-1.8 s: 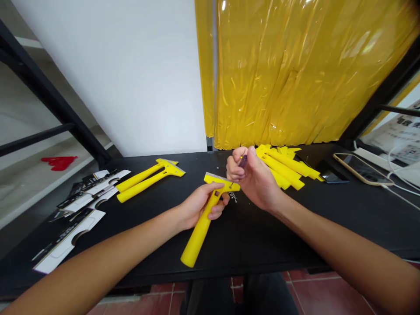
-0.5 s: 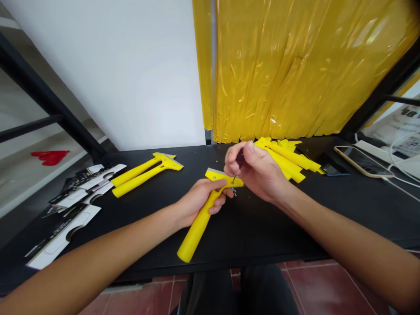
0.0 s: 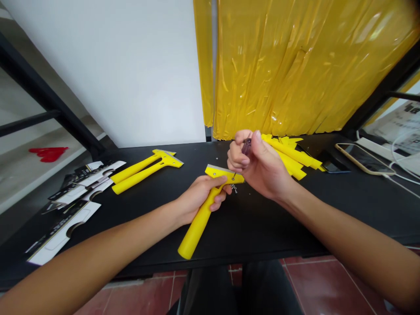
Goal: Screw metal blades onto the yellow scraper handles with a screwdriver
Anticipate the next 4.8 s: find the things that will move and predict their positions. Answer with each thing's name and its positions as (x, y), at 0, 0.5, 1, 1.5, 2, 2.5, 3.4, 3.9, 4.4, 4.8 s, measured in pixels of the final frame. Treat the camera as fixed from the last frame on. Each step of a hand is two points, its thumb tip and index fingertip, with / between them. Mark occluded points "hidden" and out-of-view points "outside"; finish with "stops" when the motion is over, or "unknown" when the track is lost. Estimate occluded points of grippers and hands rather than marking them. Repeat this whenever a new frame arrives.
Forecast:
small dark-handled screwdriver: (244, 152) (245, 152) (250, 153) (249, 155) (245, 157) (242, 159) (246, 161) (241, 164) (229, 172) (225, 166)
right hand: (254, 126)/(242, 151) (256, 125)/(244, 156) (277, 116)/(257, 148) (266, 122)/(252, 154) (254, 130)/(244, 161) (252, 135)/(241, 162) (256, 133)/(268, 173) (252, 139)/(263, 174) (244, 142)/(248, 174) (206, 132)/(223, 156)

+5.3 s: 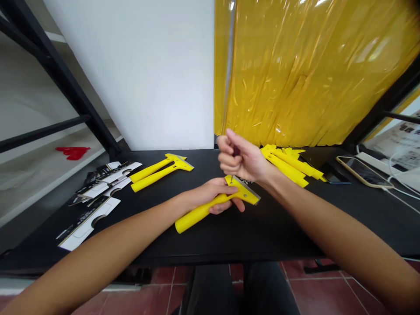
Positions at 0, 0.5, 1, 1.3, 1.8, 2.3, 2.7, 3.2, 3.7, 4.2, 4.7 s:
yellow scraper handle: (209, 207) (211, 211) (209, 201) (214, 209) (218, 214) (216, 211) (216, 212) (213, 212) (213, 208) (213, 208) (214, 212)
small dark-handled screwdriver: (234, 162) (236, 166) (245, 164) (251, 163) (249, 162) (237, 158) (242, 162) (240, 160) (241, 156) (241, 160) (239, 162)
left hand: (242, 189)/(244, 207) (242, 189)/(243, 197) (230, 177)/(240, 196) (241, 191)/(244, 192) (242, 193)/(244, 188) (240, 191)/(243, 189) (243, 191)/(243, 189) (240, 186)/(243, 187) stops
right hand: (226, 133)/(233, 155) (233, 141)/(247, 163) (243, 143)/(258, 170) (259, 128)/(257, 164) (263, 131)/(247, 160) (240, 142)/(233, 156) (248, 148)/(237, 162) (243, 152)/(236, 166) (247, 146)/(237, 161) (248, 143)/(239, 154) (242, 153)/(234, 154)

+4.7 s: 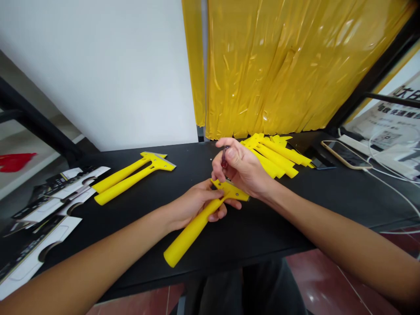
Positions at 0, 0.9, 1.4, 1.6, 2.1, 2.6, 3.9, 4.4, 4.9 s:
yellow scraper handle: (200, 220) (173, 203) (181, 191) (184, 191) (182, 190) (182, 191) (181, 193) (184, 194) (178, 186)
small dark-handled screwdriver: (224, 160) (253, 143) hidden hidden hidden hidden hidden hidden hidden
metal scraper blade: hidden (210, 156) (219, 173) (222, 174) (231, 168) (242, 164) (246, 166) stops
left hand: (228, 190)/(230, 188) (205, 161)/(205, 162) (210, 183)/(215, 178) (210, 183)/(216, 176) (207, 181)/(213, 174) (208, 182)/(214, 176) (208, 182)/(214, 178) (210, 184)/(217, 184) (205, 174)/(211, 172)
right hand: (228, 149)/(219, 150) (253, 127)/(242, 140) (219, 193)/(211, 164) (220, 194)/(211, 161) (234, 185)/(221, 151) (245, 178)/(235, 159) (244, 150)/(246, 128) (272, 140)/(281, 141) (247, 135)/(246, 132)

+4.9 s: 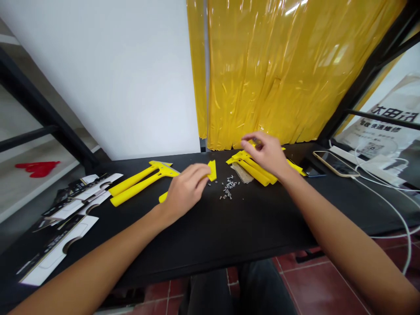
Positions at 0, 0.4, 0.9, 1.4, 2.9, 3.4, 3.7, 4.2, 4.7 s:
yellow scraper handle: (187, 184) (204, 182) (271, 159) stops
yellow scraper handle: (142, 185) (142, 185) (144, 183) (162, 184) (191, 209) (196, 223) (200, 230) (201, 222) (201, 220)
small dark-handled screwdriver: hidden hidden hidden (266, 140) (227, 168) (233, 177) (241, 184) (239, 172) (232, 174)
left hand: (207, 179)/(212, 177) (198, 168)/(189, 166) (171, 171)/(164, 167) (182, 172)/(177, 155) (216, 180)/(205, 185) (226, 193)/(225, 195) (237, 208)/(236, 211) (224, 189)/(224, 194) (220, 187)/(226, 190)
right hand: (242, 146)/(242, 143) (206, 196)/(205, 180) (262, 155)/(269, 155) (260, 141)/(261, 142) (227, 168)/(220, 167) (240, 166)/(230, 184) (241, 168)/(253, 197) (237, 156)/(238, 177) (236, 161)/(229, 181)

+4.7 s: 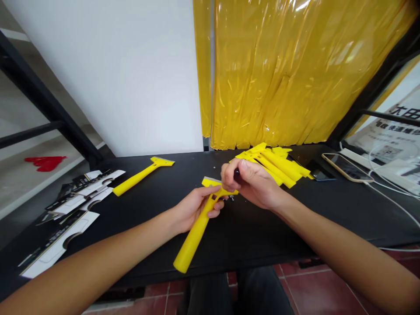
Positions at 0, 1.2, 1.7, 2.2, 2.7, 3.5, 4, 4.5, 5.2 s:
small dark-handled screwdriver: (236, 176) (240, 164) (239, 170) (238, 165) (236, 166) (234, 175) (236, 172) (246, 172) (234, 179)
left hand: (222, 188)/(228, 191) (221, 184)/(226, 191) (224, 188)/(228, 195) (226, 193)/(230, 202) (226, 193)/(226, 193) (224, 190)/(225, 188) (223, 189)/(222, 185) (225, 189)/(224, 192) (229, 191)/(226, 197)
right hand: (240, 162)/(232, 182) (248, 149)/(233, 161) (249, 155)/(234, 172) (243, 154)/(235, 167) (239, 156)/(233, 170) (238, 162)/(231, 174) (238, 158)/(234, 173) (266, 149)/(259, 170) (251, 162)/(250, 178)

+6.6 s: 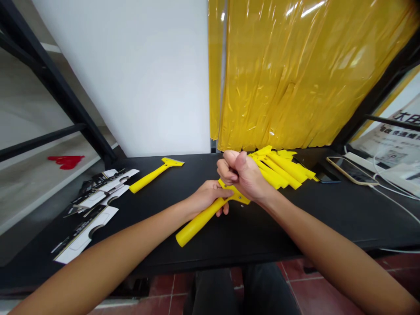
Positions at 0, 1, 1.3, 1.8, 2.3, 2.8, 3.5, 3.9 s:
small dark-handled screwdriver: (231, 171) (222, 165) (226, 163) (229, 162) (231, 163) (232, 160) (233, 160) (231, 164)
left hand: (237, 192)/(232, 199) (234, 188)/(230, 196) (235, 189)/(231, 196) (234, 189)/(230, 184) (233, 186)/(231, 183) (234, 186)/(233, 183) (233, 187)/(232, 186) (233, 187)/(231, 187)
right hand: (242, 149)/(237, 170) (224, 158)/(214, 165) (231, 148)/(224, 161) (232, 147)/(225, 153) (232, 147)/(227, 161) (238, 143)/(226, 160) (236, 143)/(228, 157) (231, 147)/(224, 160)

